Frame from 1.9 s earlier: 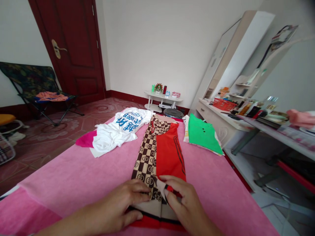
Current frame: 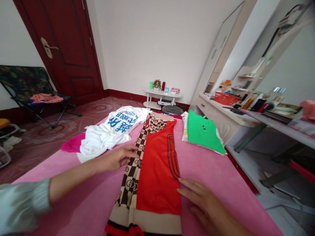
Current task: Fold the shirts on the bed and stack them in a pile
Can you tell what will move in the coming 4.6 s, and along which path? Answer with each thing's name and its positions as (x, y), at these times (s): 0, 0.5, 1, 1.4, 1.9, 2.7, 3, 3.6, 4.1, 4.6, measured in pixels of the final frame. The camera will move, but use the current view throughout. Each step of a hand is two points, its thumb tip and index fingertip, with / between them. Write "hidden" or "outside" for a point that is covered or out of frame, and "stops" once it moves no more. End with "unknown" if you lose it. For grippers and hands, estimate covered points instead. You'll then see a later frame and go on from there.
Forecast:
red and brown checkered shirt: (152, 167) (150, 166) (153, 165) (157, 145) (157, 143) (152, 165) (154, 166) (152, 166) (151, 165) (157, 166)
left hand: (129, 159)/(141, 157) (128, 202)/(128, 209) (135, 178)/(133, 187) (148, 131)/(145, 126) (144, 144)/(144, 135) (145, 180)/(145, 183) (158, 155)/(159, 143) (136, 137)/(140, 137) (142, 129)/(145, 128) (162, 148)/(167, 145)
right hand: (194, 205)/(179, 192) (171, 211)/(159, 205) (182, 180)/(172, 186) (172, 133)/(174, 128) (172, 146)/(172, 141) (163, 169)/(162, 175) (160, 148)/(161, 139) (162, 151)/(152, 145) (162, 153)/(151, 148) (181, 143)/(177, 140)

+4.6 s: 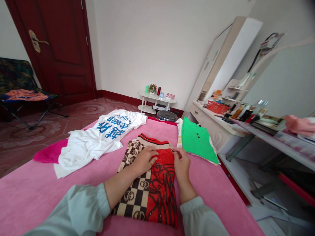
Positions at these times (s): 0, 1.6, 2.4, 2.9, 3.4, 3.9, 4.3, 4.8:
red and brown checkered shirt: (149, 179) (168, 171) (158, 135) (164, 176) (165, 185) (166, 185) (165, 182) (165, 182)
left hand: (156, 158)/(160, 154) (148, 176)/(151, 168) (144, 142)/(157, 140) outside/(190, 222) (144, 150)/(146, 144) (153, 144)/(153, 145) (148, 138)/(146, 137) (141, 142)/(145, 141)
right hand: (176, 153)/(172, 149) (182, 146)/(187, 143) unknown

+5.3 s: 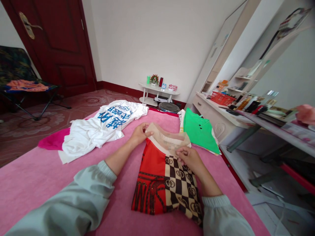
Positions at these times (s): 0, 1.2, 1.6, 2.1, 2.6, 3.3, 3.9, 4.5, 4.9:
red and brown checkered shirt: (166, 170) (166, 172) (164, 173) (166, 174) (165, 178) (165, 177) (173, 160) (204, 126) (222, 107)
left hand: (154, 134)/(152, 127) (151, 128)/(152, 131) (159, 141)/(162, 138) (147, 187)/(157, 174) (141, 211)/(148, 214) (146, 183)/(144, 164) (184, 216)/(195, 213) (163, 147)/(165, 148) (160, 154)/(164, 155)
right hand: (177, 153)/(177, 154) (192, 142)/(191, 143) (177, 151)/(177, 142) (188, 200)/(184, 184) (195, 220)/(187, 220) (188, 185)/(189, 165) (174, 166)/(173, 161) unknown

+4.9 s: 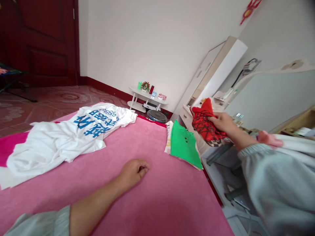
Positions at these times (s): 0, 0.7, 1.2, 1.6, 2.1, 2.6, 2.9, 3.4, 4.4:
red and brown checkered shirt: (207, 125) (189, 145) (186, 143) (180, 142) (178, 140) (177, 139) (179, 139) (182, 143) (191, 158)
left hand: (145, 170)/(150, 171) (146, 169)/(150, 169) (146, 169)/(150, 169) (146, 169)/(151, 169) (145, 169)/(150, 170) (145, 169)/(150, 170) (145, 169)/(150, 170) (146, 168)/(150, 168) (142, 166)/(148, 162)
right hand: (207, 118)/(205, 119) (197, 142)/(194, 147) (182, 137)/(184, 136) (181, 140)/(182, 137) (179, 128)/(181, 124) (179, 127)/(183, 122) (172, 135)/(174, 130) unknown

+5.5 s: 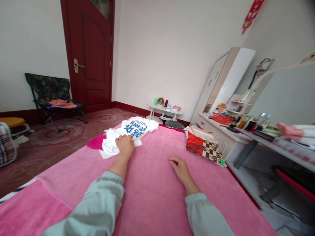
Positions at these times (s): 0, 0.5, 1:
white T-shirt with blue lettering: (130, 132) (144, 137) (179, 151)
left hand: (132, 140)/(132, 138) (161, 130)/(161, 131) (154, 142)/(154, 140)
right hand: (171, 162)/(168, 160) (166, 154)/(166, 145) (207, 149)/(206, 149)

